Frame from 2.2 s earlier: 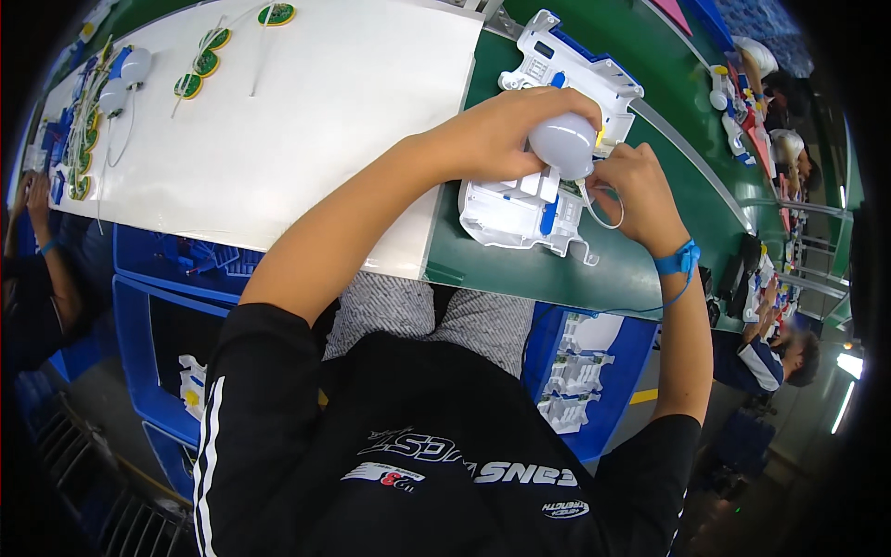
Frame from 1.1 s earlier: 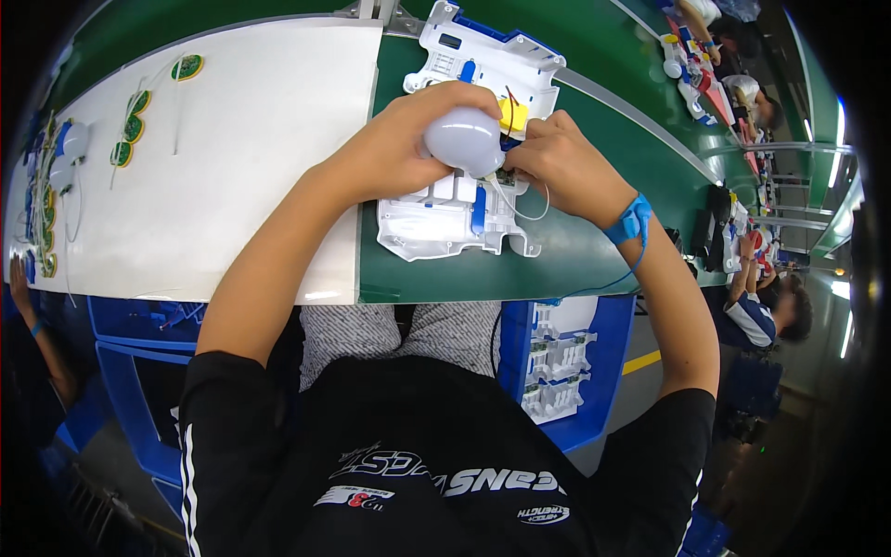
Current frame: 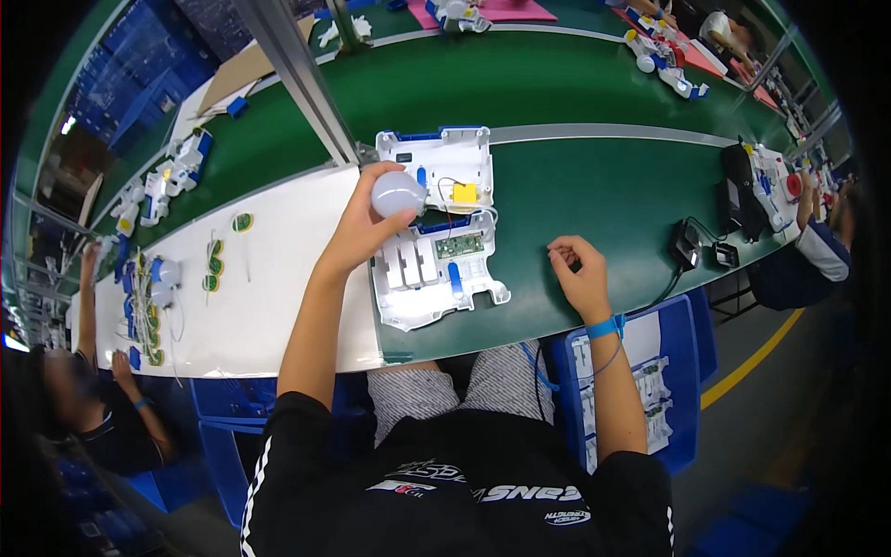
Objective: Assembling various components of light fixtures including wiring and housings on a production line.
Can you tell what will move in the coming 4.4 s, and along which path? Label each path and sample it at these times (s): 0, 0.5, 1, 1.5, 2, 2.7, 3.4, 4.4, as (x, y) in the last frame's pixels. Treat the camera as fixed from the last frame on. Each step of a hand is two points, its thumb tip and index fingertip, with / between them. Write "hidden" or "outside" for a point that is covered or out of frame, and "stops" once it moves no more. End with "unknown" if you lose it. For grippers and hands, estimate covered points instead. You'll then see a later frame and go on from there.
white light bulb with wire: (397, 195) (429, 148) (431, 156) stops
yellow-green oval board with ribbon cable: (212, 283) (212, 283) (212, 283) (212, 283) (203, 288) (169, 272) (249, 332) (249, 331)
left hand: (416, 216)/(402, 174) (440, 169)/(427, 127) (325, 206)/(311, 180) (184, 284)/(176, 275) (222, 283)/(212, 276) (172, 243)/(176, 240) (248, 315)/(242, 307) (295, 390)/(282, 382)

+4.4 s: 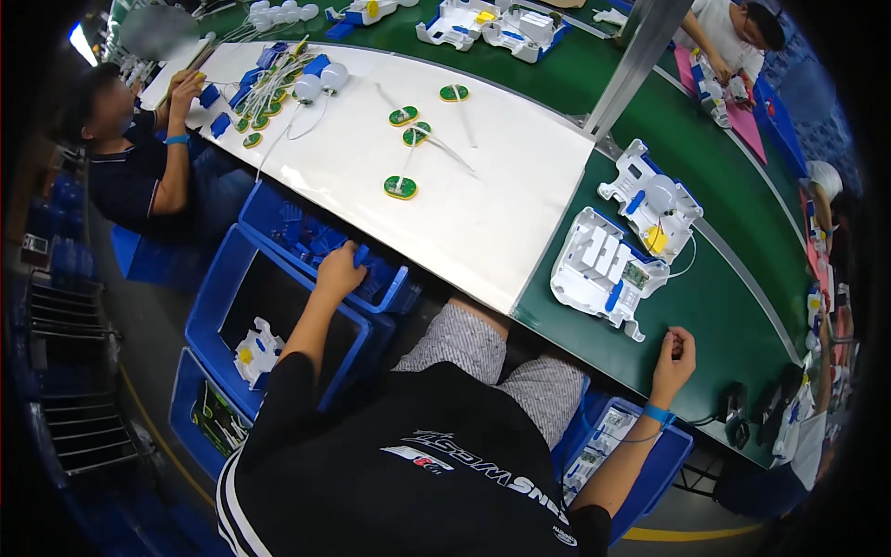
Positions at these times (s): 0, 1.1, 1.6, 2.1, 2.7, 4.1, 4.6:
yellow-green oval board with ribbon cable: (401, 187) (401, 187) (401, 187) (406, 193) (410, 93) (470, 173) (464, 134)
yellow-green oval board with ribbon cable: (416, 134) (416, 134) (416, 134) (420, 155) hidden (399, 140) (399, 140)
blue battery holder with wires: (359, 256) (469, 255) (487, 246) (525, 280) (529, 280) (524, 268) (518, 263)
left hand: (362, 266)/(354, 251) (461, 273)/(470, 247) (406, 218)/(381, 181) (408, 188)/(406, 175) (415, 103)/(424, 78) (491, 180)/(489, 141) (491, 146)/(487, 111)
right hand: (670, 334)/(671, 330) (587, 213)/(566, 222) (560, 193)/(554, 190) (552, 197)/(544, 196) (556, 201)/(535, 204) (556, 183)/(543, 179) (509, 175)/(522, 165)

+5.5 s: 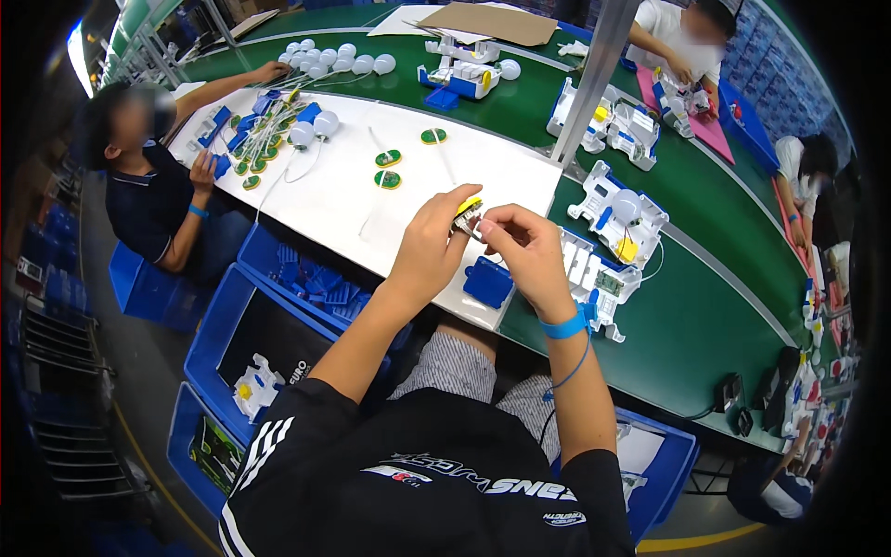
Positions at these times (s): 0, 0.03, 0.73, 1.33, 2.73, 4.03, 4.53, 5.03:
yellow-green oval board with ribbon cable: (466, 213) (467, 212) (473, 216) (485, 218) (613, 175) (605, 207) stops
blue battery holder with wires: (489, 281) (487, 282) (491, 287) (496, 292) hidden (618, 195) stops
left hand: (463, 223)/(474, 190) (464, 223)/(475, 190) (465, 229)/(481, 198) (473, 248)/(497, 198) (630, 178)/(630, 171) (620, 212)/(621, 204) stops
right hand: (483, 224)/(479, 224) (483, 225)/(479, 225) (481, 233)/(478, 233) (490, 238)/(484, 236) (608, 257)/(605, 253) (598, 282)/(602, 273) (599, 284)/(603, 268) (598, 283)/(597, 259)

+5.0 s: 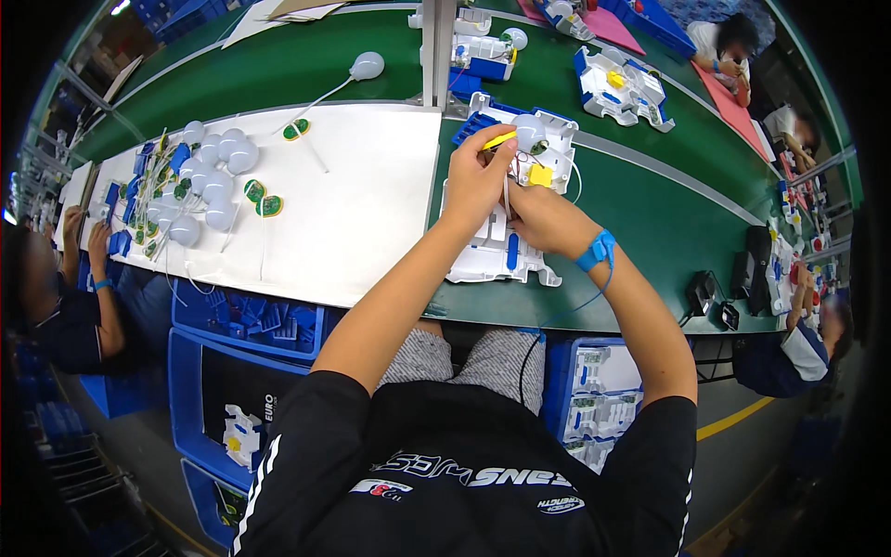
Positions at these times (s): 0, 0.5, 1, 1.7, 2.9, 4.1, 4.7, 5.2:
white housing half with circuit board: (498, 246) (498, 246) (498, 246) (491, 239) (480, 239) stops
yellow-green oval board with ribbon cable: (498, 141) (498, 139) (491, 141) (433, 191) (430, 204) (432, 206) (429, 211) (435, 216)
left hand: (516, 143)/(514, 132) (516, 142)/(514, 131) (510, 143)/(507, 128) (449, 205)/(440, 177) (439, 221)/(434, 192) (439, 225)/(441, 191) (438, 230)/(438, 197) (428, 206)/(436, 194)
right hand: (517, 224)/(508, 197) (511, 225)/(512, 202) (513, 217)/(507, 195) (501, 198)/(501, 191) (474, 257)/(459, 203) (468, 256)/(456, 208) stops

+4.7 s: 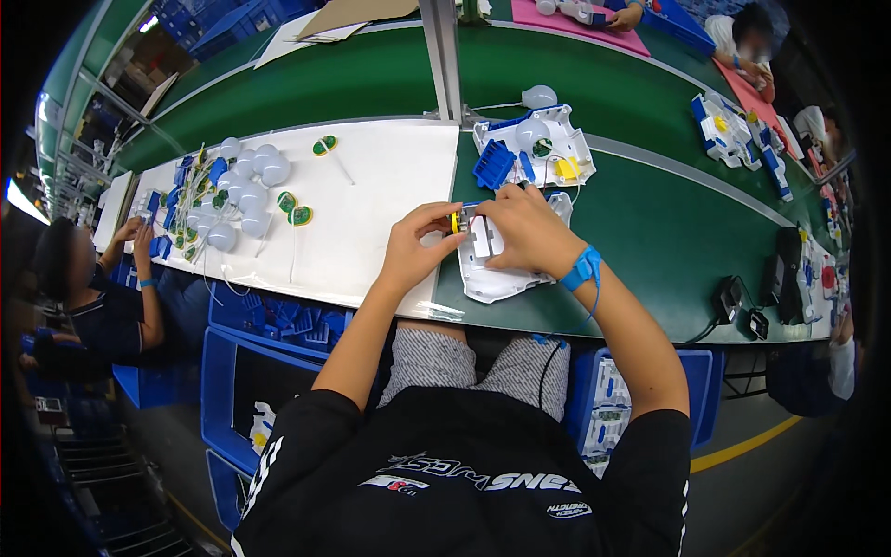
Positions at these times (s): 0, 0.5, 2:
white housing half with circuit board: (505, 253) (506, 255) (500, 213)
yellow-green oval board with ribbon cable: (455, 221) (461, 226) (467, 250)
left hand: (464, 239)/(464, 207) (454, 216)/(462, 204) (496, 265)/(464, 214)
right hand: (492, 264)/(483, 217) (497, 268)/(483, 223) (458, 260)/(486, 263)

